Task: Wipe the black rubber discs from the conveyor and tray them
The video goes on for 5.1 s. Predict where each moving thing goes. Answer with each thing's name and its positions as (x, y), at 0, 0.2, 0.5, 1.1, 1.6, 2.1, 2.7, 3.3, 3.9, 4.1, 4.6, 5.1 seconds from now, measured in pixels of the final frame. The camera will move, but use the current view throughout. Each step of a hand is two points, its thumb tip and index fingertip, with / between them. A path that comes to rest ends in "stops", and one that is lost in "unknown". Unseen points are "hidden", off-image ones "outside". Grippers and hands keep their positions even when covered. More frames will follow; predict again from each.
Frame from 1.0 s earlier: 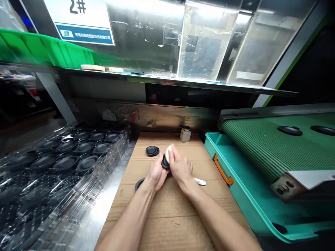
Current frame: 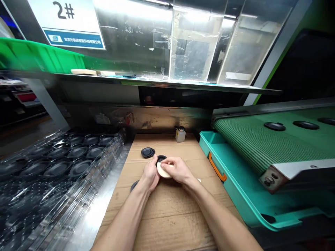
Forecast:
black rubber disc: (161, 161) (161, 166) (159, 165) (158, 163) (158, 160) (161, 160) (170, 160) (175, 162) (161, 160) (160, 162) (163, 165) (155, 157)
white half-round sponge pad: (163, 170) (163, 163) (161, 162) (161, 161) (161, 162) (177, 151) (184, 154) (183, 154) (179, 153) (168, 165) (169, 167) (180, 155)
left hand: (158, 154)/(165, 155) (159, 155)/(166, 155) (159, 156)/(166, 155) (158, 154)/(165, 153) (156, 154)/(163, 153) (156, 154)/(165, 153) (176, 162)/(165, 146) (183, 170)/(165, 146) (159, 152)/(159, 148) (156, 152)/(162, 149) (163, 156)/(169, 155) (151, 155)/(160, 151)
right hand: (166, 163)/(163, 164) (166, 159)/(164, 155) (164, 159)/(162, 153) (165, 157)/(164, 151) (165, 158)/(165, 151) (177, 151)/(177, 146) (186, 151)/(185, 149) (185, 151)/(185, 150) (180, 150)/(179, 148) (168, 159)/(165, 157) (170, 164)/(165, 164) (180, 150)/(178, 150)

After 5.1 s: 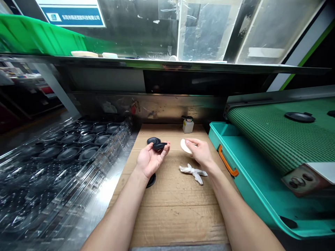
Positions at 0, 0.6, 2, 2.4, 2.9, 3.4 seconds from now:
black rubber disc: (160, 146) (163, 149) (177, 168) (177, 167) (173, 164) (166, 154)
white half-round sponge pad: (186, 146) (185, 149) (195, 150) stops
crumpled white cloth: (194, 172) (194, 172) (179, 160) (184, 160) (189, 156) hidden
left hand: (155, 144)/(164, 140) (158, 142)/(168, 143) (175, 150)/(181, 170) (177, 150)/(183, 170) (169, 145)/(180, 162) (164, 143)/(173, 150)
right hand: (186, 141)/(184, 141) (188, 144)/(187, 143) (179, 159)/(179, 163) (181, 160)/(181, 165) (186, 154)/(184, 157) (184, 162)/(185, 166)

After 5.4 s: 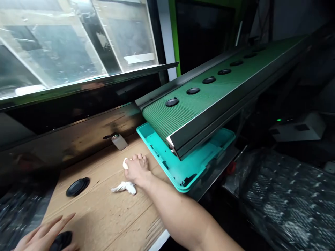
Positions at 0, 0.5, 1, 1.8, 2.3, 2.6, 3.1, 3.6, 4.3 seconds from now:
black rubber disc: (187, 181) (194, 172) (189, 173) (81, 196) (114, 203) (127, 189) (133, 150) (134, 150) (136, 150)
black rubber disc: (172, 102) (172, 102) (172, 102) (172, 102) (172, 102) (172, 102) (172, 102) (167, 103) (96, 191)
white half-round sponge pad: (126, 164) (128, 160) (127, 161) (118, 169) (129, 158) (121, 145) (131, 157) (132, 160) (134, 165)
crumpled white cloth: (125, 188) (125, 188) (125, 188) (125, 188) (125, 188) (125, 188) (125, 188) (125, 188) (113, 181)
right hand: (126, 170)/(128, 165) (126, 169)/(129, 165) (127, 168)/(129, 165) (119, 171)/(123, 166) (130, 162)/(131, 157) (121, 150)/(124, 143) (129, 169)/(131, 162) (131, 167)/(130, 158) (105, 181)/(106, 182)

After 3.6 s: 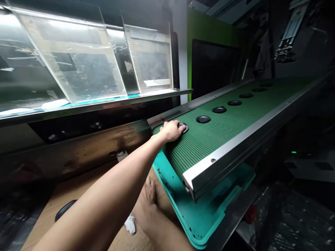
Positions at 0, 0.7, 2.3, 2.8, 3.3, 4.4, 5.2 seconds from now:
black rubber disc: (182, 128) (96, 220) (97, 215) (100, 215) (102, 215) (102, 214) (95, 221)
crumpled white cloth: (130, 224) (113, 213) (121, 232) stops
orange air blow gun: (251, 213) hidden (255, 213) outside outside (253, 214) hidden
left hand: (187, 125)/(181, 124) (83, 217)/(95, 208) (78, 216)/(100, 207) (85, 212)/(106, 204) (87, 211)/(108, 204) (87, 212)/(108, 205) (75, 222)/(90, 211)
right hand: (135, 193)/(135, 182) (105, 213)/(106, 214) (239, 217)/(240, 219) outside outside (241, 217)/(242, 212) outside

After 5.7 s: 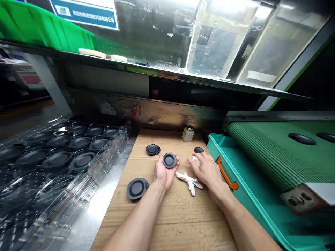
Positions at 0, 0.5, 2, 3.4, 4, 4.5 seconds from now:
black rubber disc: (170, 160) (175, 162) (172, 163) (174, 163) (177, 167) (188, 169)
white half-round sponge pad: (195, 159) (180, 153) (190, 155) (189, 162) stops
left hand: (162, 155)/(171, 153) (174, 157)/(182, 153) (169, 158)/(177, 155) (167, 155)/(183, 159) (175, 156)/(191, 159) (181, 156)/(194, 162)
right hand: (191, 162)/(192, 160) (175, 163)/(175, 157) (193, 160)/(190, 152) (190, 166)/(189, 160) (190, 167)/(189, 160) (190, 170)/(189, 160)

